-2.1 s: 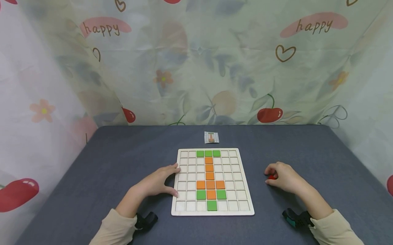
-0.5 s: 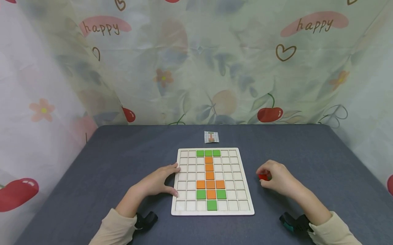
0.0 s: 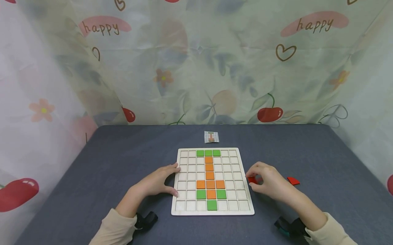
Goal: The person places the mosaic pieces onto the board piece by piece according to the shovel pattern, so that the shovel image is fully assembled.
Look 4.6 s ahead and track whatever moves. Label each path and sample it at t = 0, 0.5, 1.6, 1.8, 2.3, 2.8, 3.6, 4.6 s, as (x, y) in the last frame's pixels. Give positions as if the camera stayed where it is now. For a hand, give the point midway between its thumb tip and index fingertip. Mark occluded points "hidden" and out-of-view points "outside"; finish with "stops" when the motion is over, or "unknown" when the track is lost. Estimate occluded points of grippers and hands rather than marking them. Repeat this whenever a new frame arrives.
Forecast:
red quarter-circle mosaic piece: (252, 180) (239, 188) (226, 203) (224, 205) stops
right hand: (246, 180) (233, 188) (221, 202) (220, 205) (218, 205) (220, 201) (270, 171) (282, 178)

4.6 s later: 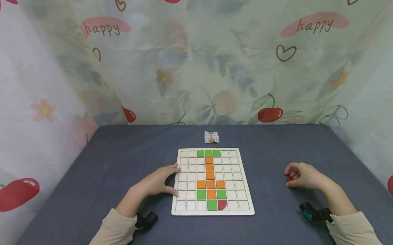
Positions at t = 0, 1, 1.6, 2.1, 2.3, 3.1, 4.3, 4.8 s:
red quarter-circle mosaic piece: (290, 180) (279, 175) (264, 175) (252, 178) (248, 180) (225, 192) (204, 203) (201, 205)
right hand: (282, 178) (272, 176) (258, 176) (246, 178) (243, 180) (220, 194) (200, 204) (198, 205)

